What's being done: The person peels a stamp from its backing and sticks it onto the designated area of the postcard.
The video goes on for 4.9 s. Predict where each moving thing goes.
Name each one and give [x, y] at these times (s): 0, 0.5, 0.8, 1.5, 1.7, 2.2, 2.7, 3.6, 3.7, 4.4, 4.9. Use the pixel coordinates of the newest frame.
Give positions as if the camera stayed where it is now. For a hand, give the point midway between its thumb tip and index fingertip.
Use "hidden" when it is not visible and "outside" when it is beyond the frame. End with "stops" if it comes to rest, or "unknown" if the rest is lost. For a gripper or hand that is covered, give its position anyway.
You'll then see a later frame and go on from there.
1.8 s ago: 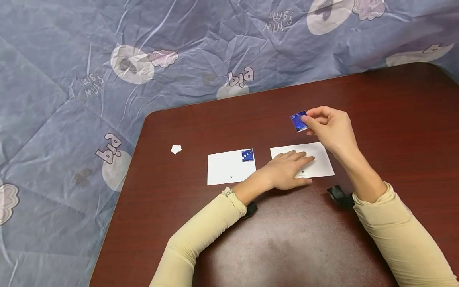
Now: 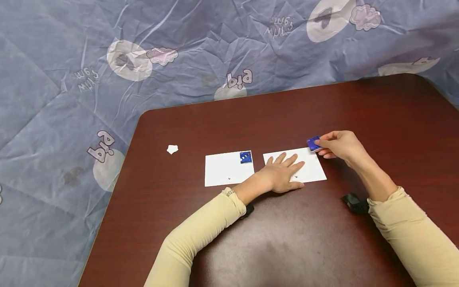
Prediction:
blue postage stamp: [315, 144] [310, 152] stops
right hand: [322, 142] [317, 152] [317, 152] [317, 153] [318, 153] [319, 154] [319, 155] [319, 152] [319, 151] [321, 152] [317, 144]

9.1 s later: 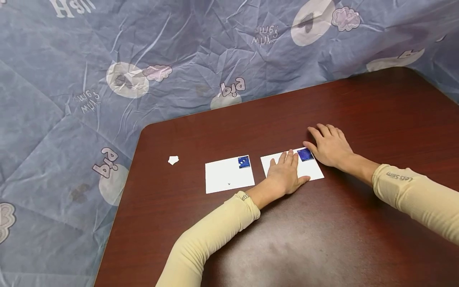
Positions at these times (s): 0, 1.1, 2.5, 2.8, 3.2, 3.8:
right hand: [311, 137] [307, 149] [310, 138] [313, 149] [315, 151] unknown

